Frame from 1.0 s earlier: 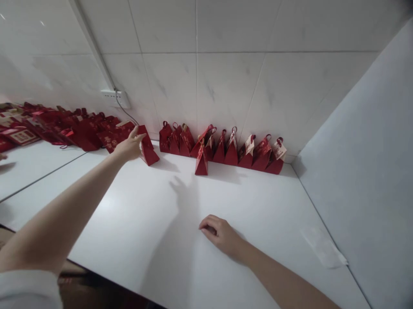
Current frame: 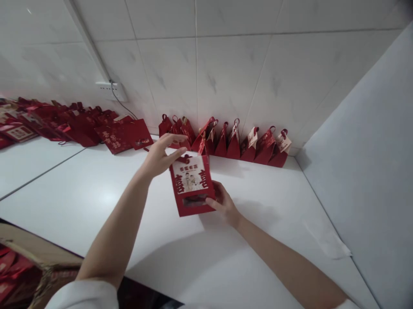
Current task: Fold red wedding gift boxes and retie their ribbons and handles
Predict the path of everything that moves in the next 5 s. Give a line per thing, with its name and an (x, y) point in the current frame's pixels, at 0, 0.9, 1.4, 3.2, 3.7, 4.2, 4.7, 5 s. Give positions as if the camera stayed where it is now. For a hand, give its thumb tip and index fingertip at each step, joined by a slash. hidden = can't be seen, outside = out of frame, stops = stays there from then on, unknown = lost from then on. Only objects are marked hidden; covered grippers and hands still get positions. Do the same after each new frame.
red gift box with wedding couple picture and window: (192, 183) (212, 181) (216, 174) (205, 182) (217, 174) (216, 175) (205, 170) (211, 171)
left hand: (186, 149)/(188, 140) (195, 191)/(199, 177) (207, 192)/(207, 176) (178, 187)/(183, 164) (203, 195)/(200, 171) (207, 204)/(205, 178) (209, 198)/(213, 187) (213, 202)/(212, 182)
right hand: (207, 198)/(208, 182) (218, 190)/(221, 179) (219, 185)/(212, 177) (201, 212)/(197, 196) (225, 193)/(209, 193) (224, 195)/(215, 186) (223, 192)/(217, 183) (221, 192)/(216, 181)

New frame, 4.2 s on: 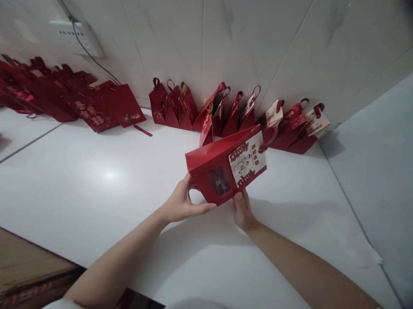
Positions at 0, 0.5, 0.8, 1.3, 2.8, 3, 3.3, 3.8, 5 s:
red gift box with wedding couple picture and window: (226, 167) (211, 160) (219, 162) (227, 177) (207, 178) (205, 184) (209, 183) (208, 193) (205, 198)
left hand: (214, 207)/(212, 171) (219, 205)/(223, 185) (224, 210)/(221, 177) (222, 210)/(221, 188) (202, 187)/(202, 171) (203, 189)/(203, 172) (204, 189)/(202, 172) (206, 190)/(200, 174) (200, 187)/(199, 184)
right hand: (236, 194)/(222, 178) (236, 191)/(225, 176) (232, 190)/(224, 173) (240, 197)/(220, 177) (232, 177)/(239, 162) (202, 169)/(194, 149) (213, 156)/(221, 149) (218, 180)/(211, 178) (210, 184)/(206, 186)

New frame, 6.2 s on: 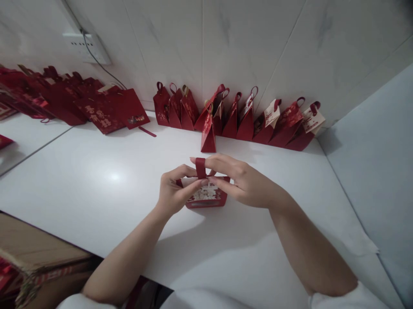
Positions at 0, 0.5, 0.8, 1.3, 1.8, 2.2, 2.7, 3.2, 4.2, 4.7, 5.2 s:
red gift box with wedding couple picture and window: (206, 191) (205, 193) (205, 193) (206, 193) (206, 194) (206, 193) (206, 194) (209, 193) (216, 180) (218, 174) (218, 171)
left hand: (206, 183)/(204, 179) (205, 183)/(205, 181) (203, 182)/(201, 175) (201, 183)/(202, 178) (199, 184)/(202, 181) (199, 184)/(200, 182) (203, 186)/(203, 181) (203, 182)/(203, 181) (202, 176)/(199, 158) (205, 180)/(210, 172) (202, 172)/(210, 164)
right hand: (214, 179)/(193, 166) (213, 181)/(195, 170) (216, 174)/(210, 170) (214, 180)/(208, 181) (213, 183)/(210, 182) (212, 185)/(211, 183) (208, 190)/(208, 183) (204, 176)/(211, 178) (232, 163)/(234, 166) (233, 158)/(242, 155) (235, 181)/(230, 177)

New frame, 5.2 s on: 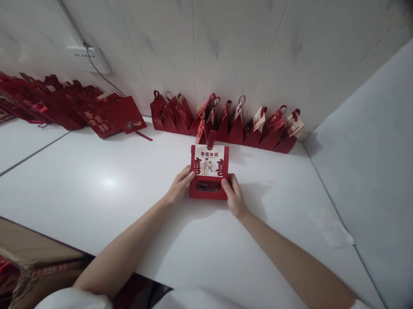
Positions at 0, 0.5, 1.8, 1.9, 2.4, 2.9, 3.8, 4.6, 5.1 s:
red gift box with wedding couple picture and window: (209, 172) (212, 172) (211, 168) (209, 173) (209, 174) (209, 174) (211, 172) (211, 171) (210, 163)
left hand: (195, 172)/(202, 165) (203, 190)/(208, 175) (198, 177)/(200, 163) (197, 185)/(200, 166) (195, 192)/(201, 168) (196, 192)/(202, 170) (199, 190)/(203, 169) (199, 190)/(203, 170) (198, 180)/(200, 166)
right hand: (224, 180)/(221, 177) (228, 178)/(224, 174) (224, 180)/(222, 172) (221, 184)/(221, 172) (221, 185)/(220, 172) (221, 185)/(220, 173) (222, 184)/(222, 172) stops

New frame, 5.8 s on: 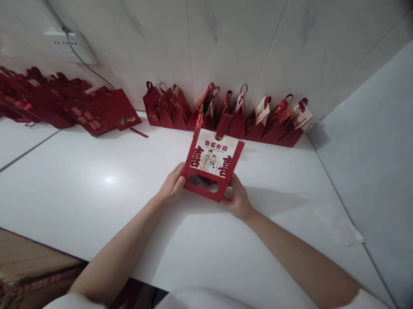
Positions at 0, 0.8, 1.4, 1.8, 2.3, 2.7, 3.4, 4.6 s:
red gift box with wedding couple picture and window: (212, 165) (204, 167) (202, 167) (202, 167) (207, 174) (209, 170) (206, 168) (198, 184)
left hand: (184, 177)/(195, 162) (193, 181)/(201, 161) (191, 178)/(202, 162) (191, 179)/(202, 162) (197, 192)/(200, 161) unknown
right hand: (216, 192)/(218, 173) (219, 191)/(224, 177) (216, 191)/(214, 175) (216, 191)/(214, 175) (223, 179)/(224, 165) (225, 176)/(225, 170) (225, 178)/(218, 176) (219, 189)/(212, 179)

